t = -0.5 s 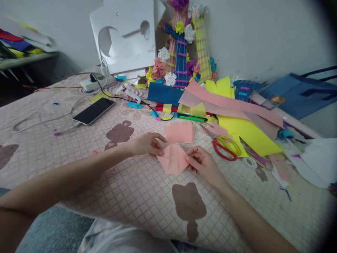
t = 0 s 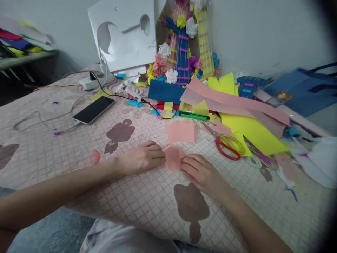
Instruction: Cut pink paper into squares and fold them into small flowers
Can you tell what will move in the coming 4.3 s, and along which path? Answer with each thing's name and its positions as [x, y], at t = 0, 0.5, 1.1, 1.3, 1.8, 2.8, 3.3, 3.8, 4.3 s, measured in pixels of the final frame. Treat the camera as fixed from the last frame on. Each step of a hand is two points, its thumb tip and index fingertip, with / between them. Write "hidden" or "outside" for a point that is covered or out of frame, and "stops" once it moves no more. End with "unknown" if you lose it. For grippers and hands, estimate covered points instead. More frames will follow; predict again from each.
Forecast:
left hand: [161, 164]/[164, 166] [164, 162]/[163, 164] [165, 161]/[164, 162] [165, 161]/[163, 162] [166, 160]/[162, 162] [167, 159]/[161, 160] [163, 159]/[170, 159] [166, 159]/[168, 157] [163, 157]/[168, 160]
right hand: [186, 173]/[178, 171] [185, 168]/[179, 169] [184, 165]/[183, 166] [184, 165]/[183, 166] [183, 163]/[183, 166] [181, 162]/[183, 166] [183, 163]/[179, 162] [182, 162]/[180, 161] [186, 164]/[180, 163]

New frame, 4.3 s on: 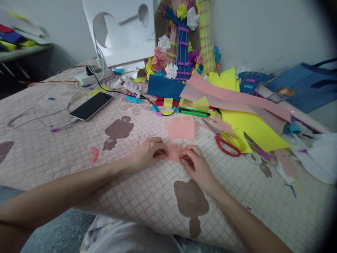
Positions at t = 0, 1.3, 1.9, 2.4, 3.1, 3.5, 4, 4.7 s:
pink paper square: [174, 152] [174, 155] [170, 143] [174, 156] [175, 161] [179, 160] stops
left hand: [163, 154]/[168, 157] [180, 150]/[182, 146] [170, 136]/[171, 138] [166, 164]/[165, 155] [166, 164]/[166, 167] [169, 171]/[171, 167] [170, 170]/[172, 166] [171, 159]/[169, 163]
right hand: [186, 161]/[180, 159] [197, 149]/[195, 146] [192, 152]/[193, 148] [189, 159]/[182, 160] [190, 166]/[182, 164] [191, 168]/[184, 171] [188, 166]/[187, 169] [188, 165]/[189, 169]

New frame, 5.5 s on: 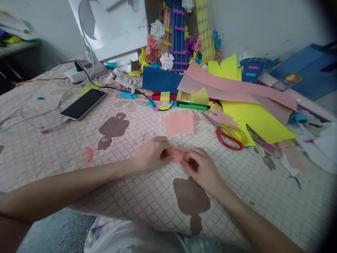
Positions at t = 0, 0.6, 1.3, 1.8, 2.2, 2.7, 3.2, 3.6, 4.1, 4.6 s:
left hand: [170, 157]/[165, 158] [171, 156]/[165, 157] [177, 159]/[174, 157] [168, 155]/[178, 146] [169, 155]/[176, 156] [172, 157]/[175, 158] [170, 147]/[167, 150] [167, 147]/[165, 149] [166, 147]/[167, 147] [176, 152]/[175, 141]
right hand: [185, 161]/[188, 166] [185, 161]/[188, 165] [182, 160]/[184, 160] [187, 160]/[182, 151] [184, 165]/[180, 159] [189, 162]/[182, 161] [189, 151]/[188, 155] stops

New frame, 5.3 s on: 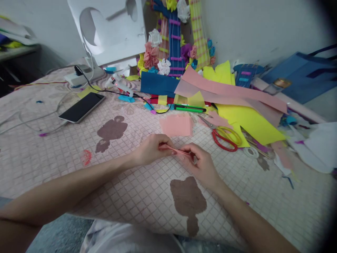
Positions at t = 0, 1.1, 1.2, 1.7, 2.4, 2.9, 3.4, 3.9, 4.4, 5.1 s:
pink paper square: [176, 150] [178, 152] [178, 151] [178, 152] [177, 149] [178, 155] [175, 148] [177, 149] [182, 149] [196, 148]
left hand: [174, 152]/[173, 152] [175, 149]/[172, 150] [175, 149]/[172, 150] [174, 150]/[173, 150] [173, 147]/[173, 149] [177, 154]/[177, 156] [167, 140]/[166, 139] [177, 151]/[177, 149] [176, 143]/[177, 140] [193, 144]/[192, 144]
right hand: [180, 156]/[179, 154] [186, 151]/[184, 154] [187, 152]/[185, 154] [186, 153]/[184, 155] [185, 154]/[185, 157] [180, 158]/[179, 160] [187, 153]/[187, 157] [186, 153]/[185, 156] [191, 152]/[191, 156] [201, 148]/[203, 153]

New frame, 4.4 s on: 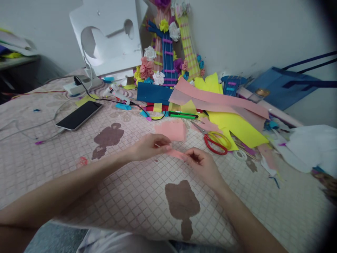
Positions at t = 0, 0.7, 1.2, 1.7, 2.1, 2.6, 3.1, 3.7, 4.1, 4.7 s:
pink paper square: [176, 153] [188, 152] [200, 131] [211, 132] [204, 134] [195, 136] stops
pink paper square: hidden hidden hidden hidden hidden hidden [167, 134] [168, 142] [170, 143] [168, 142]
red and yellow scissors: [213, 139] [213, 139] [213, 140] [238, 136] [208, 144] [207, 145] [211, 147] stops
left hand: [170, 148]/[171, 145] [186, 149]/[186, 149] [198, 132]/[192, 135] [205, 131]/[206, 131] [199, 134]/[199, 135] [180, 125]/[181, 125] [154, 137]/[157, 139] [163, 152]/[163, 153] [161, 152]/[162, 152] [165, 158]/[167, 149]
right hand: [184, 156]/[184, 160] [194, 153]/[195, 157] [215, 142]/[217, 136] [238, 140]/[245, 134] [211, 148]/[214, 143] [213, 145]/[215, 144] [185, 140]/[181, 137] [186, 147]/[179, 145] [183, 149]/[177, 143] [176, 154]/[173, 154]

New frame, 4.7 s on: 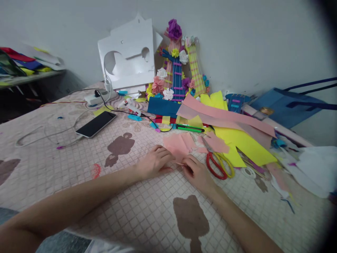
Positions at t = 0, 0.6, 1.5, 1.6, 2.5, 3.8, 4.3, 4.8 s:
pink paper square: [176, 155] [175, 153] [175, 154] [173, 157] [177, 163] [177, 170] stops
thin wooden toothpick: [179, 164] [176, 163] [179, 165] [181, 166] [175, 173] hidden hidden hidden
left hand: [174, 170]/[175, 161] [132, 120]/[135, 122] [169, 137]/[170, 133] [172, 164]/[178, 153] [169, 171]/[169, 173] [174, 174]/[173, 170] [175, 174]/[172, 170] [175, 174]/[176, 167]
right hand: [184, 167]/[181, 167] [184, 167]/[180, 167] [184, 168]/[181, 168] [184, 168]/[182, 169] [187, 177]/[185, 179] [182, 174]/[180, 172] stops

